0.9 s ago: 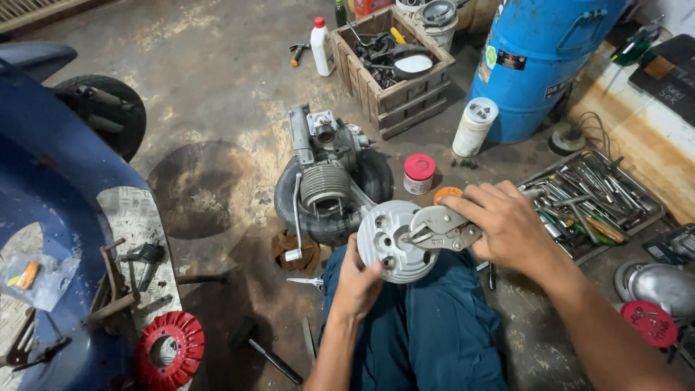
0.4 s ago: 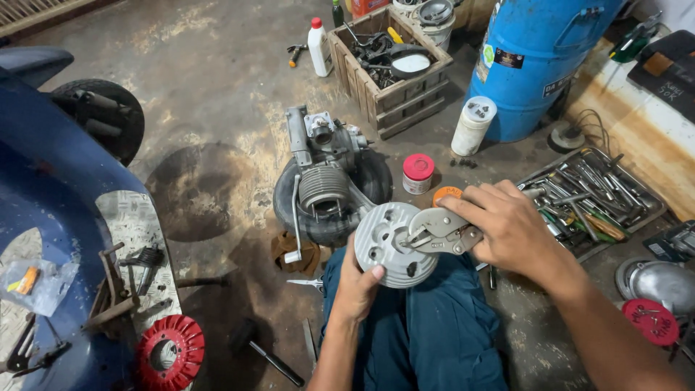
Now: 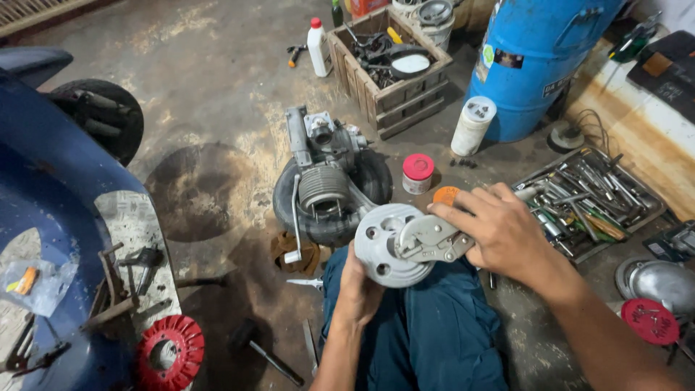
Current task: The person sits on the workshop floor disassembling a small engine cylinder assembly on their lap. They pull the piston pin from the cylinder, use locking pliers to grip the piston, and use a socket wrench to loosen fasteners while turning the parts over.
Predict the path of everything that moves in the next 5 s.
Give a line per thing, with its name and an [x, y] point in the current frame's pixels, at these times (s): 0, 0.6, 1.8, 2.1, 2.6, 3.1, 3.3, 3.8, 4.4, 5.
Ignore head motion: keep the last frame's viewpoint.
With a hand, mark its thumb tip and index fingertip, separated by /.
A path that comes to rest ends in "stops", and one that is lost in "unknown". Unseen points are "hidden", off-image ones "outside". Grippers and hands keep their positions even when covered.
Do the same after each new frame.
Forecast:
finned aluminium cylinder head: [394, 245] [393, 251] [394, 243] [396, 250] [403, 247] [400, 254] [393, 244] [383, 244] [392, 252] [402, 260]
steel locking pliers: [447, 238] [443, 243] [442, 232] [444, 234] [452, 229] [454, 228] [453, 224] [446, 241] [456, 228] [439, 202]
steel threaded stud: hidden hidden hidden hidden hidden hidden hidden [400, 244] [422, 258] [427, 264]
left hand: [363, 259]/[371, 230] [359, 255]/[379, 232] [393, 262]/[361, 224] [379, 249]/[369, 219] [408, 281]/[369, 217] [382, 245]/[378, 210] [383, 275]/[364, 218] [337, 245]/[370, 218] [354, 232]/[393, 219] [370, 230]/[406, 236]
right hand: [474, 230]/[432, 205] [469, 238]/[425, 206] [470, 234]/[432, 203] [472, 234]/[428, 201] [481, 233]/[438, 200] [481, 235]/[442, 202] [479, 234]/[442, 199] [452, 267]/[438, 216] [474, 240]/[449, 213] [450, 200]/[429, 223]

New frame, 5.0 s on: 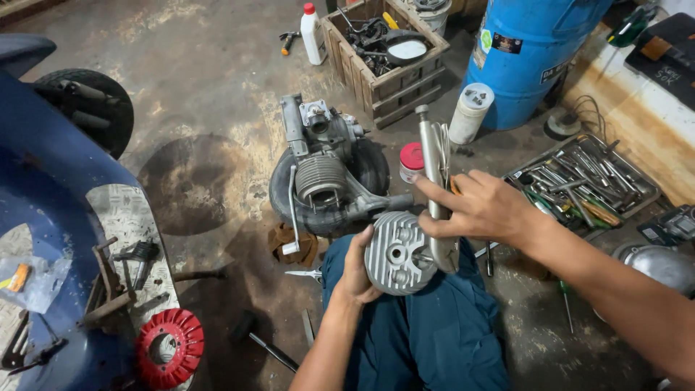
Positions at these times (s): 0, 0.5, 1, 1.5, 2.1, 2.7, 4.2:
finned aluminium cylinder head: [400, 253] [403, 252] [405, 244] [406, 249] [400, 247] [402, 255] [370, 252]
steel locking pliers: [437, 193] [435, 190] [460, 189] [460, 193] [459, 188] [447, 189] [500, 230]
steel threaded stud: [425, 256] [434, 256] [445, 252] [444, 260] [441, 256] [435, 253] [459, 222]
left hand: [367, 223]/[403, 229] [365, 219]/[407, 229] [392, 295]/[389, 204] [388, 263]/[395, 202] [372, 232]/[400, 233] [361, 223]/[402, 230] [319, 243]/[379, 200]
right hand: [447, 191]/[426, 215] [437, 202]/[434, 224] [452, 199]/[454, 198] [455, 205]/[452, 206] [455, 204]/[446, 205] [446, 197]/[428, 193] [471, 240]/[474, 223]

